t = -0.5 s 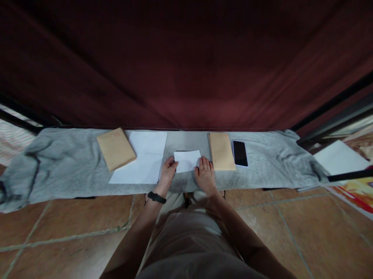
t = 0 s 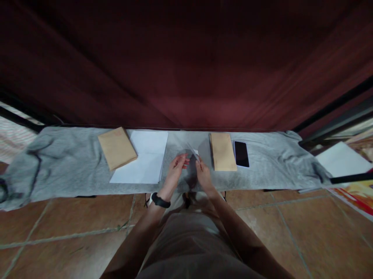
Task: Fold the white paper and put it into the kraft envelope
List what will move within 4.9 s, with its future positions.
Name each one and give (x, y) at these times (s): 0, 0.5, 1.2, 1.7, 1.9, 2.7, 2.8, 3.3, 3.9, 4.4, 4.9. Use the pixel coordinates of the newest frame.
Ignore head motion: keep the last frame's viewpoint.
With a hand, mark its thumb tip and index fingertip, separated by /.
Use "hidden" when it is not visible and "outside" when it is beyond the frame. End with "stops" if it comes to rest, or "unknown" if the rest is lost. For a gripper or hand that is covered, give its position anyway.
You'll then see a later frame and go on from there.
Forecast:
folded white paper: (193, 153) (194, 159) (191, 162) stops
left hand: (184, 157)/(186, 157) (186, 166)/(187, 162) (180, 165)/(178, 156) (200, 166)/(198, 157) (195, 164)/(193, 155) (184, 168)/(181, 158) (184, 168)/(182, 158) (184, 168)/(181, 158) (185, 168)/(181, 157) (199, 170)/(199, 160) (189, 169)/(187, 159)
right hand: (198, 163)/(194, 157) (194, 167)/(186, 172) (193, 170)/(194, 161) (195, 172)/(195, 160) (195, 171)/(195, 160) (189, 168)/(188, 160) (187, 168)/(186, 160) (192, 162)/(197, 152) (195, 169)/(202, 158) (200, 175)/(203, 162) (198, 177)/(204, 165)

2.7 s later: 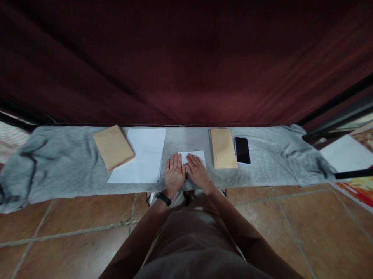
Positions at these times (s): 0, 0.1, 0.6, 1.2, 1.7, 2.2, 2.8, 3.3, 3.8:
left hand: (184, 166)/(180, 155) (183, 166)/(181, 156) (184, 166)/(180, 155) (184, 166)/(180, 155) (198, 168)/(198, 158) (188, 167)/(186, 156) (182, 169)/(179, 159) (183, 170)/(180, 159) (190, 171)/(189, 158)
right hand: (188, 166)/(187, 158) (186, 166)/(185, 158) (191, 159)/(196, 150) (194, 167)/(202, 156) (200, 172)/(203, 160) (198, 175)/(203, 163) unknown

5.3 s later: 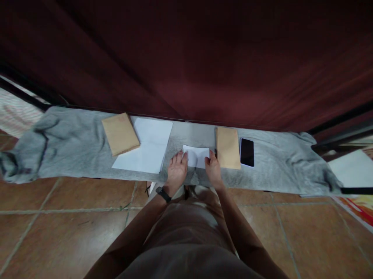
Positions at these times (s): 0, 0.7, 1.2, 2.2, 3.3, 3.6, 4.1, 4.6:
kraft envelope: (121, 134) (121, 134) (121, 134) (121, 134) (121, 134) (119, 133) (106, 128) (144, 140)
left hand: (186, 163)/(188, 154) (198, 176)/(201, 166) (199, 178)/(200, 166) (183, 185)/(185, 168) unknown
right hand: (207, 159)/(207, 151) (205, 162)/(205, 153) (204, 164)/(202, 156) (204, 164)/(202, 157) stops

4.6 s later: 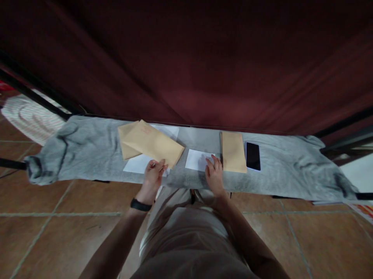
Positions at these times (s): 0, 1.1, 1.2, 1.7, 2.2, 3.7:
kraft envelope: (153, 144) (181, 159) (183, 159) (183, 172) (186, 174) (196, 191)
left hand: (164, 160)/(155, 165) (188, 174)/(183, 173) (190, 177)/(186, 181) (191, 187)/(194, 165) (186, 183)/(191, 168) (193, 201)/(209, 190)
right hand: (208, 167)/(205, 160) (198, 168)/(196, 166) (201, 166)/(198, 165) (204, 179)/(198, 178) (212, 177)/(209, 178) unknown

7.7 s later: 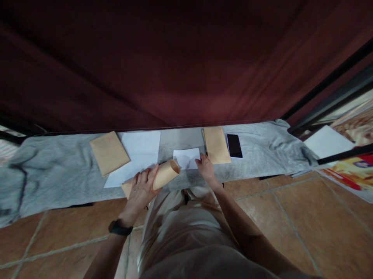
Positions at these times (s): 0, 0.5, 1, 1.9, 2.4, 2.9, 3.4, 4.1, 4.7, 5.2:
folded white paper: (187, 159) (195, 153) (192, 167) (191, 165) (195, 162) hidden hidden hidden hidden hidden
kraft envelope: (152, 178) (153, 177) (153, 179) (169, 175) (171, 172) (178, 155) (175, 158) (176, 159) (177, 155) (183, 155)
left hand: (158, 184)/(157, 166) (160, 184)/(158, 164) (159, 185)/(160, 166) (173, 182)/(177, 163) (175, 183)/(178, 163) (167, 173)/(159, 167) (175, 165)/(170, 168) unknown
right hand: (197, 160)/(198, 159) (209, 156)/(207, 160) (206, 164)/(204, 170) (190, 169)/(191, 176) (193, 168)/(194, 174) (200, 160)/(198, 167) (193, 164)/(193, 171) (192, 164)/(192, 171) (193, 165)/(193, 169) (201, 166)/(197, 166)

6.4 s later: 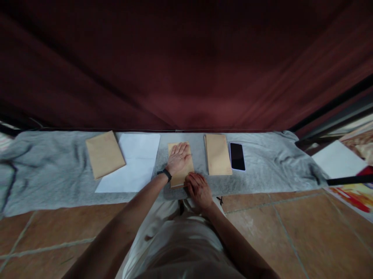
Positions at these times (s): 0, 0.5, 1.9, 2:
left hand: (189, 156)/(189, 146) (187, 176)/(190, 165) (171, 188)/(182, 181) (172, 188)/(182, 182)

